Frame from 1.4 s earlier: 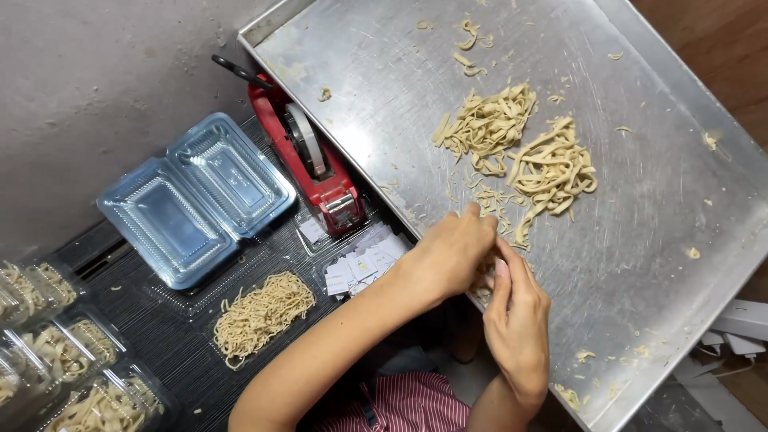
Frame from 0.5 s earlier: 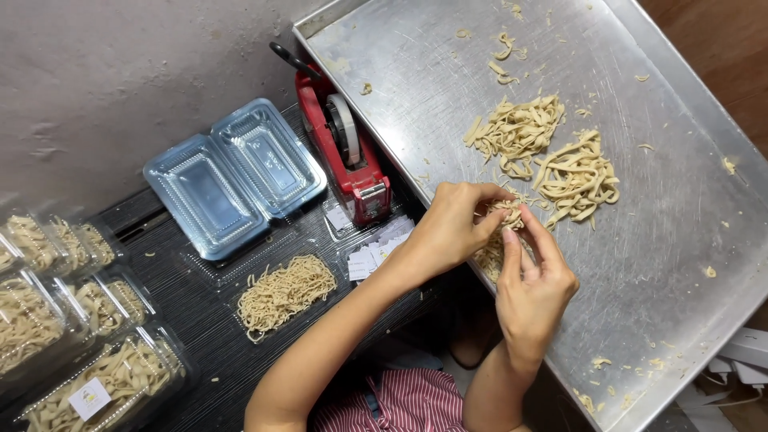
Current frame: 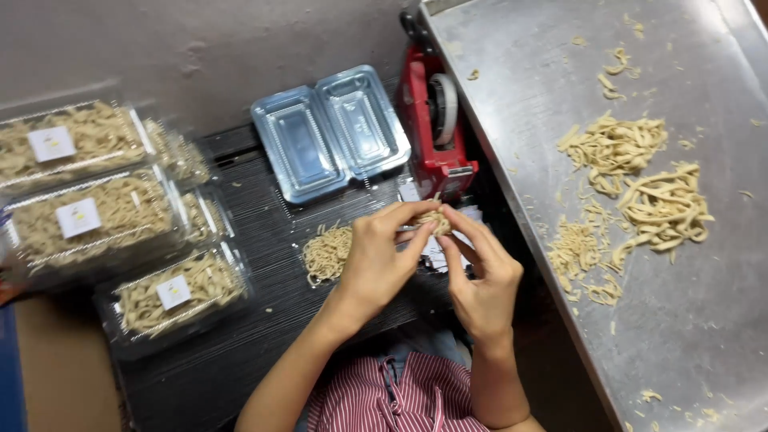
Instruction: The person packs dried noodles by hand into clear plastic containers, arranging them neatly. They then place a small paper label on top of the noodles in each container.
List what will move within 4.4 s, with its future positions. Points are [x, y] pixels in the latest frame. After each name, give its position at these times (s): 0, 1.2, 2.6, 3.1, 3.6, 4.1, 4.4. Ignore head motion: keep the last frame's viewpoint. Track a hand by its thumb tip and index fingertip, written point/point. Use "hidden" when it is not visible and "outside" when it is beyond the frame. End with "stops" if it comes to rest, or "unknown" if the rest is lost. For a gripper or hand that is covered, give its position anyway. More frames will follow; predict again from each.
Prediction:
portion of thin dried noodles: [329, 253] [346, 247] [341, 243] [336, 251] stops
left hand: [435, 223]/[443, 206] [310, 273]/[308, 262] [329, 256]/[321, 229] [335, 254]/[322, 231] [303, 264]/[309, 243] [309, 264]/[305, 250] [325, 276]/[317, 246]
right hand: [441, 234]/[444, 208] [364, 253]/[362, 244] [334, 251]/[330, 227] [339, 257]/[328, 240] [366, 238]/[345, 227] [371, 241]/[350, 235] [345, 261]/[335, 241]

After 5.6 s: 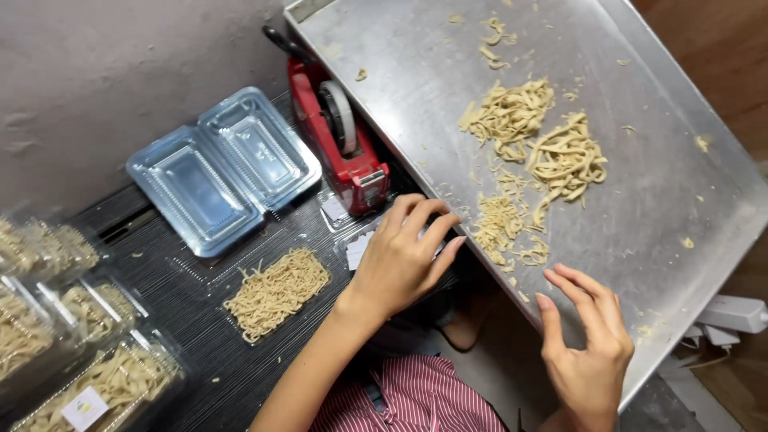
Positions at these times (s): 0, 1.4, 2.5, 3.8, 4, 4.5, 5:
small pile of broken thin noodles: [499, 224] [499, 235] [506, 244] [506, 231] stops
wide dried noodle strand: hidden hidden hidden [551, 234] [558, 228] [589, 174] hidden
left hand: [462, 238]/[454, 218] [469, 188]/[478, 183] [427, 182]/[434, 172] [440, 184]/[439, 174] [438, 184]/[438, 174] [438, 183]/[438, 173] [473, 232]/[443, 191]
right hand: [546, 293]/[548, 274] [499, 193]/[490, 157] [474, 198]/[444, 158] [561, 240]/[556, 213] [593, 227]/[580, 215] [630, 157]/[626, 150] [525, 257]/[515, 187]

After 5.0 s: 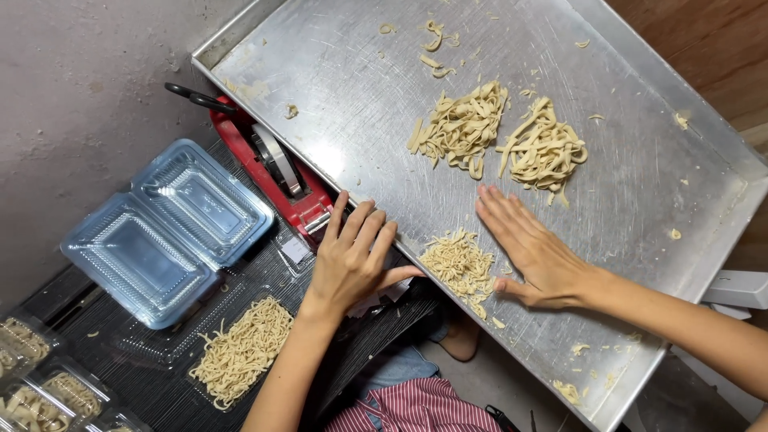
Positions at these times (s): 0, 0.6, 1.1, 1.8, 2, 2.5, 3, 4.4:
small pile of broken thin noodles: [460, 264] [470, 281] [478, 278] [491, 302] [491, 302] [491, 302] [491, 302] [481, 296]
pinch of thin dried noodles: hidden hidden [474, 262] [328, 334] [252, 372] [225, 368] [228, 360] hidden
left hand: [428, 267]/[391, 226] [432, 270]/[390, 227] [420, 265]/[394, 218] [262, 345]/[304, 303] [218, 362]/[251, 328] [236, 367]/[220, 348] [215, 372]/[214, 362] [452, 309]/[433, 274]
right hand: [487, 287]/[472, 207] [484, 298]/[448, 254] [486, 269]/[471, 264] [322, 342]/[309, 325] [254, 383]/[248, 367] [240, 369]/[225, 362] [236, 350]/[228, 354] [525, 324]/[463, 292]

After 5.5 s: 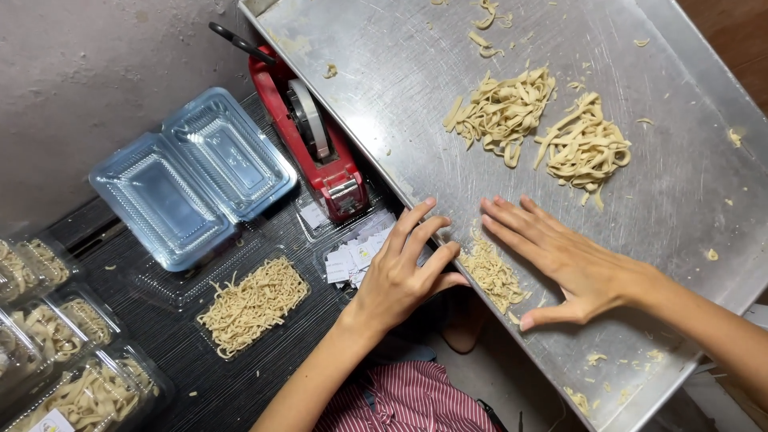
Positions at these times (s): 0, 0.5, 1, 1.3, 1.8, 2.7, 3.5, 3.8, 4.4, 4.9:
small pile of broken thin noodles: [492, 274] [489, 281] [488, 271] [511, 228] [530, 202] [244, 299] [249, 301] hidden hidden hidden
left hand: [474, 280]/[451, 246] [471, 280]/[451, 245] [463, 276]/[451, 249] [418, 260]/[435, 244] [486, 193]/[529, 191] [229, 321]/[221, 296] [216, 326]/[220, 310] [223, 337]/[227, 324] [248, 326]/[245, 321] [336, 309]/[324, 300]
right hand: [517, 329]/[483, 222] [494, 308]/[465, 271] [497, 280]/[481, 270] [518, 244]/[503, 234] [533, 222]/[510, 207] [233, 319]/[229, 308] [243, 306]/[238, 310] [258, 319]/[245, 316] [299, 299]/[295, 296] [501, 278]/[464, 233]

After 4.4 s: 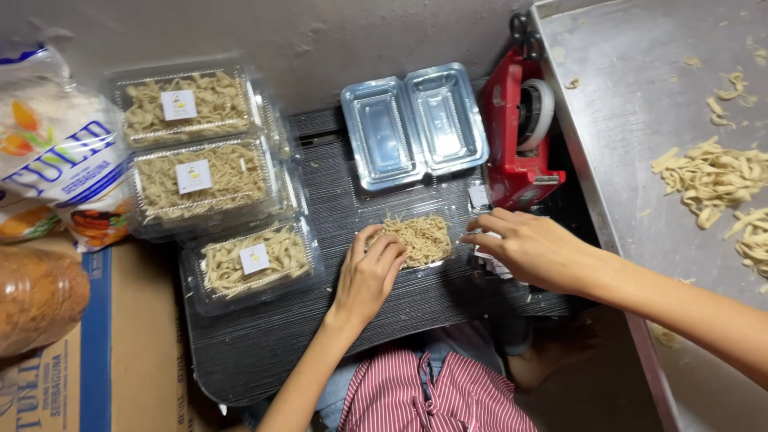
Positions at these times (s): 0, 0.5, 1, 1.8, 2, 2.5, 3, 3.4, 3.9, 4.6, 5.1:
pinch of noodle crumbs: [666, 336] [666, 336] [666, 336] [665, 301] [661, 290] [742, 280] [697, 264] [441, 246] [389, 236] hidden hidden
left hand: [403, 255]/[402, 249] [516, 266]/[502, 256] [647, 298]/[648, 267] [657, 289]/[638, 259] [652, 291]/[634, 259] [705, 249]/[712, 213] [616, 234]/[655, 251] [420, 225]/[449, 229] [370, 225]/[392, 210] [392, 268]/[401, 237] [392, 256]/[383, 234]
right hand: [479, 247]/[473, 243] [692, 304]/[655, 254] [662, 365]/[684, 282] [668, 310]/[650, 288] [676, 321]/[650, 303] [738, 278]/[723, 266] [694, 265]/[682, 255] [451, 256]/[448, 259] [403, 241]/[400, 242] [430, 288]/[398, 255] [439, 251]/[429, 228]

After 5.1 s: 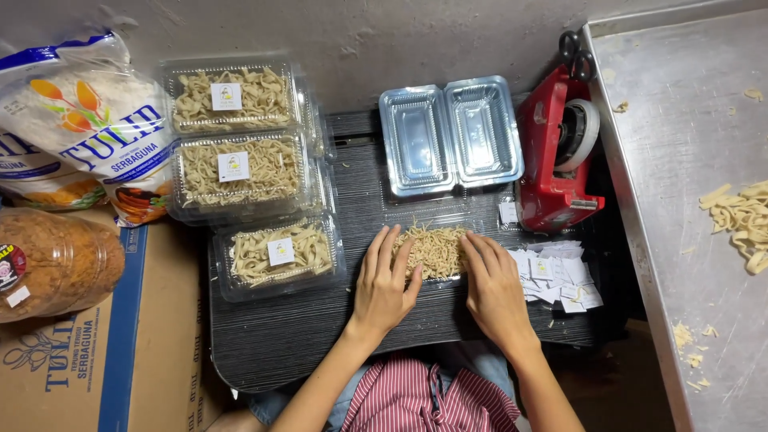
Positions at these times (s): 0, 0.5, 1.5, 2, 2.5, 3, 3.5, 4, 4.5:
left hand: [418, 263]/[411, 241] [421, 275]/[398, 242] [422, 269]/[426, 232] [426, 256]/[431, 238] [421, 260]/[428, 225] [425, 253]/[424, 238] [432, 244]/[427, 235] [414, 254]/[422, 233] [425, 243]/[430, 222]
right hand: [466, 264]/[458, 239] [439, 273]/[459, 234] [431, 268]/[440, 228] [436, 252]/[439, 231] [444, 251]/[436, 234] [439, 244]/[438, 232] [441, 244]/[441, 232] [449, 252]/[437, 239] [457, 244]/[428, 227]

